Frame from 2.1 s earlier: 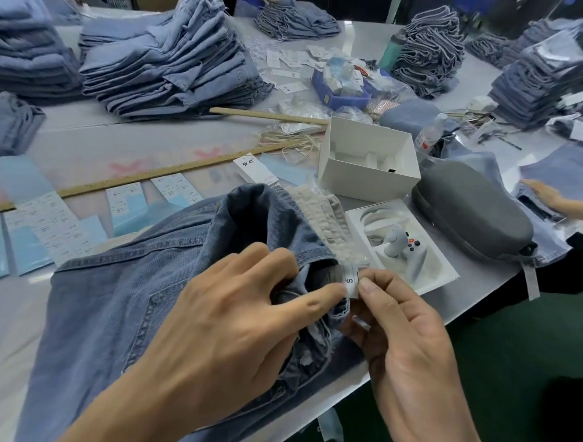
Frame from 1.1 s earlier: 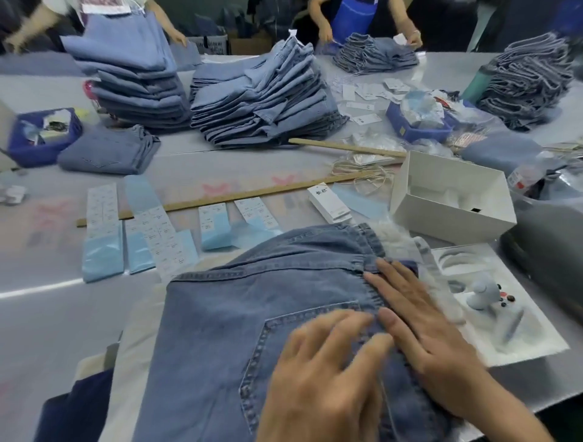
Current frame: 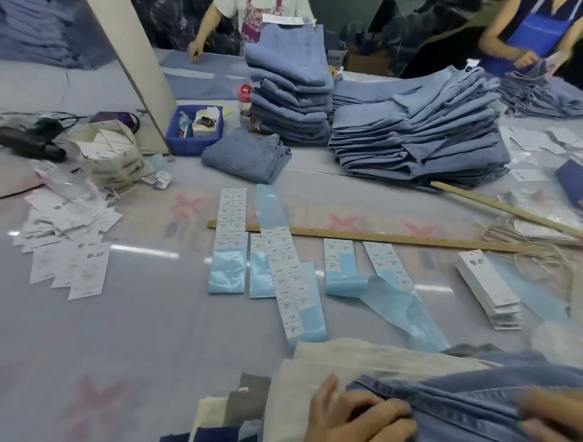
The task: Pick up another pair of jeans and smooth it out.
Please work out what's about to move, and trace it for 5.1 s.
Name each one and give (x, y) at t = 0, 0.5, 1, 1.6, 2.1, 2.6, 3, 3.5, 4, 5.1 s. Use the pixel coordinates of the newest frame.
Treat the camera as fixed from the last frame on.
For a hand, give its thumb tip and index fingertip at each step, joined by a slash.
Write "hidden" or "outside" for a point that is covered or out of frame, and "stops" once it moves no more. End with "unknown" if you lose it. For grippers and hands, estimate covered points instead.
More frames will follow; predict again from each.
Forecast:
small white size sticker: (258, 243) (258, 243) (258, 243) hidden hidden hidden (265, 217) (370, 228) outside outside
long blue strip of stickers: (285, 269) (280, 254) (308, 261) stops

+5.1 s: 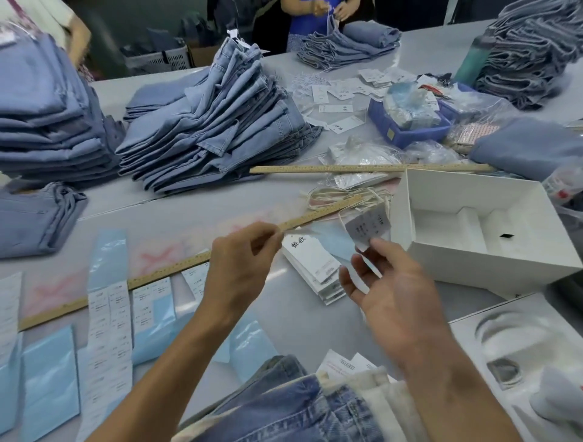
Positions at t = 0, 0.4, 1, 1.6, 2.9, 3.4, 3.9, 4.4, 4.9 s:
white branded hang tag: (310, 256) (304, 379) (311, 438) outside (359, 412) (385, 394) (457, 420) (427, 430) outside
small white size sticker: (367, 224) (412, 438) hidden hidden outside outside hidden hidden hidden
left hand: (279, 234)/(283, 234) outside outside unknown

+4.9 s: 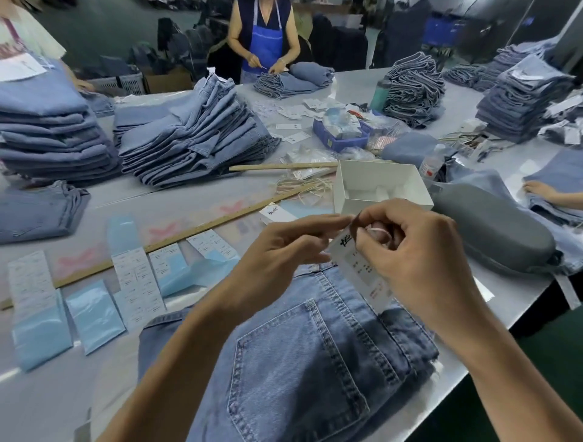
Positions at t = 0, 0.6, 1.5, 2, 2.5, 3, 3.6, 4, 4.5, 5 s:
blue jeans with white-wrapped buttons: (287, 351) (287, 351) (287, 351) (287, 351) (287, 351) (287, 351) (268, 353) (279, 356) (259, 326) (270, 343)
white branded hang tag: (362, 271) (366, 254) (389, 241) (379, 224) (376, 240) (437, 253) hidden hidden hidden hidden
white tag string: (378, 232) hidden hidden (406, 217) (398, 229) (446, 207) (442, 334) (442, 341) (443, 350) (393, 310)
left hand: (316, 240)/(345, 221) (348, 218)/(349, 216) (376, 209)/(384, 202) (346, 223)/(374, 210) (362, 223)/(363, 216) (436, 194)/(437, 191) (358, 264)/(360, 257) (375, 271)/(378, 271) (436, 345)/(433, 312) (364, 304)/(377, 277)
right hand: (352, 234)/(352, 227) (365, 215)/(355, 211) (386, 196)/(386, 199) (388, 207)/(390, 209) (375, 218)/(373, 219) (449, 209)/(450, 202) (452, 346)/(444, 344) (427, 332)/(427, 326) (411, 333)/(413, 334) (403, 307)/(401, 309)

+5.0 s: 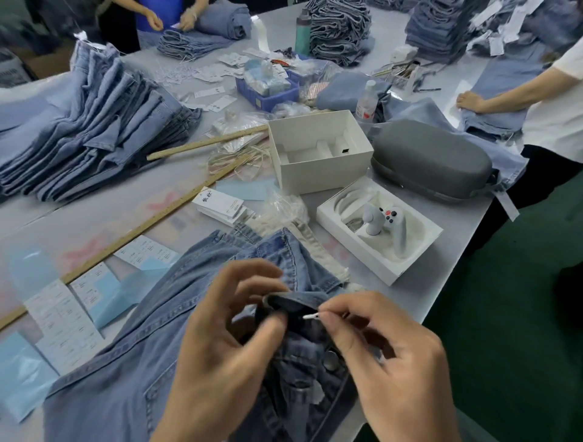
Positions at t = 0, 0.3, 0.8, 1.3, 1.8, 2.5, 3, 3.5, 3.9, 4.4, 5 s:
blue jeans with white-wrapped buttons: (228, 346) (224, 358) (221, 351) (215, 361) (209, 361) (229, 360) (213, 374) (199, 402) (196, 416) (201, 393) (197, 370)
white branded hang tag: hidden hidden (388, 411) outside outside hidden hidden outside outside outside outside
white tag string: (312, 316) (329, 291) (258, 355) (272, 322) (321, 409) (304, 393) (252, 347) (218, 380) (275, 399) outside outside
left hand: (282, 314)/(287, 279) (224, 262)/(227, 251) (163, 305)/(162, 310) (165, 302)/(180, 298) (122, 249)/(136, 258) (143, 258)/(126, 230) (147, 396)/(172, 346) (120, 328)/(132, 314) (191, 423)/(185, 315) (135, 279)/(126, 256) (129, 218)/(123, 199)
right hand: (323, 310)/(322, 312) (341, 296)/(331, 295) (243, 313)/(235, 321) (265, 281)/(252, 290) (276, 292)/(265, 304) (288, 358)/(285, 356) (265, 347)/(259, 348) (231, 381)/(232, 379) (243, 301)/(232, 315) (198, 361)/(196, 369) (151, 434)/(156, 434)

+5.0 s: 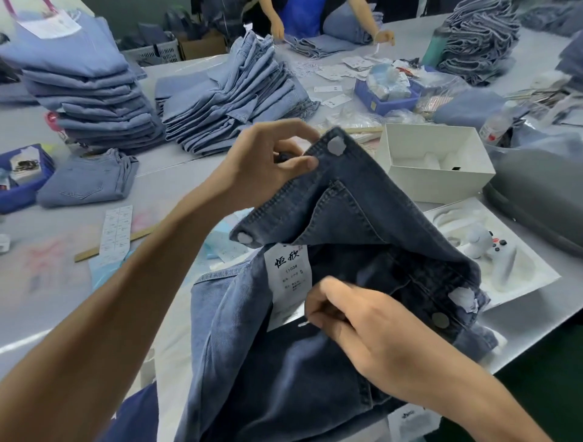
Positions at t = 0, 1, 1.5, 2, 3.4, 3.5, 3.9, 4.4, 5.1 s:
blue jeans with white-wrapped buttons: (319, 301) (320, 295) (317, 292) (320, 295) (325, 286) (324, 284) (322, 285) (325, 287) (324, 289)
white branded hang tag: (414, 423) (372, 362) hidden hidden (369, 351) (367, 350) (364, 347) (362, 345) (331, 328)
white tag string: (304, 324) (348, 311) (360, 328) (347, 319) (358, 287) (355, 284) (351, 289) (347, 276) (331, 247)
left hand: (315, 165)/(320, 149) (281, 245)/(275, 268) (285, 262)/(275, 239) (287, 256)/(290, 249) (310, 226)/(308, 195) (311, 224)/(312, 200) (314, 225)/(317, 210) (300, 223)/(304, 220) (320, 280)/(325, 273)
right hand: (312, 318)/(315, 320) (309, 241)/(306, 244) (328, 252)/(323, 252) (323, 276)/(323, 282) (330, 220)/(326, 216) (332, 224)/(323, 217) (321, 233)/(319, 218) (325, 224)/(326, 223) (333, 210)/(334, 212)

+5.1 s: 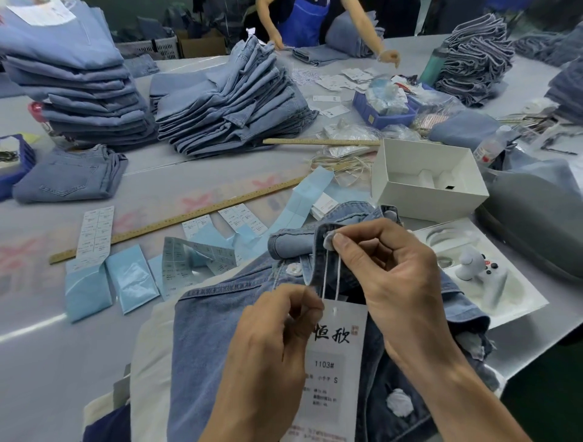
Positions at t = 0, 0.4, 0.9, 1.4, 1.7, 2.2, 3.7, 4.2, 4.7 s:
blue jeans with white-wrapped buttons: (323, 328) (329, 327) (329, 327) (329, 327) (329, 327) (329, 327) (354, 301) (331, 315) (334, 317)
white branded hang tag: (328, 369) (326, 370) (320, 387) (313, 374) (314, 376) (313, 374) (300, 385) hidden hidden
small white size sticker: (322, 381) (320, 386) (318, 383) (311, 369) (314, 370) (314, 370) hidden hidden hidden
white tag string: (332, 278) (318, 275) (317, 277) (319, 277) (321, 277) (317, 272) (357, 318) hidden hidden
left hand: (318, 313)/(324, 306) (313, 308)/(320, 309) (320, 318)/(332, 315) (312, 297)/(327, 282) (331, 303)/(321, 283) (336, 308)/(321, 293) (349, 193)/(345, 160) (471, 305)/(464, 247) (400, 365)/(397, 320)
right hand: (336, 237)/(337, 240) (379, 283)/(380, 272) (329, 310)/(335, 303) (337, 308)/(337, 299) (338, 305)/(334, 297) (335, 314)/(332, 305) (335, 362)/(330, 338) unknown

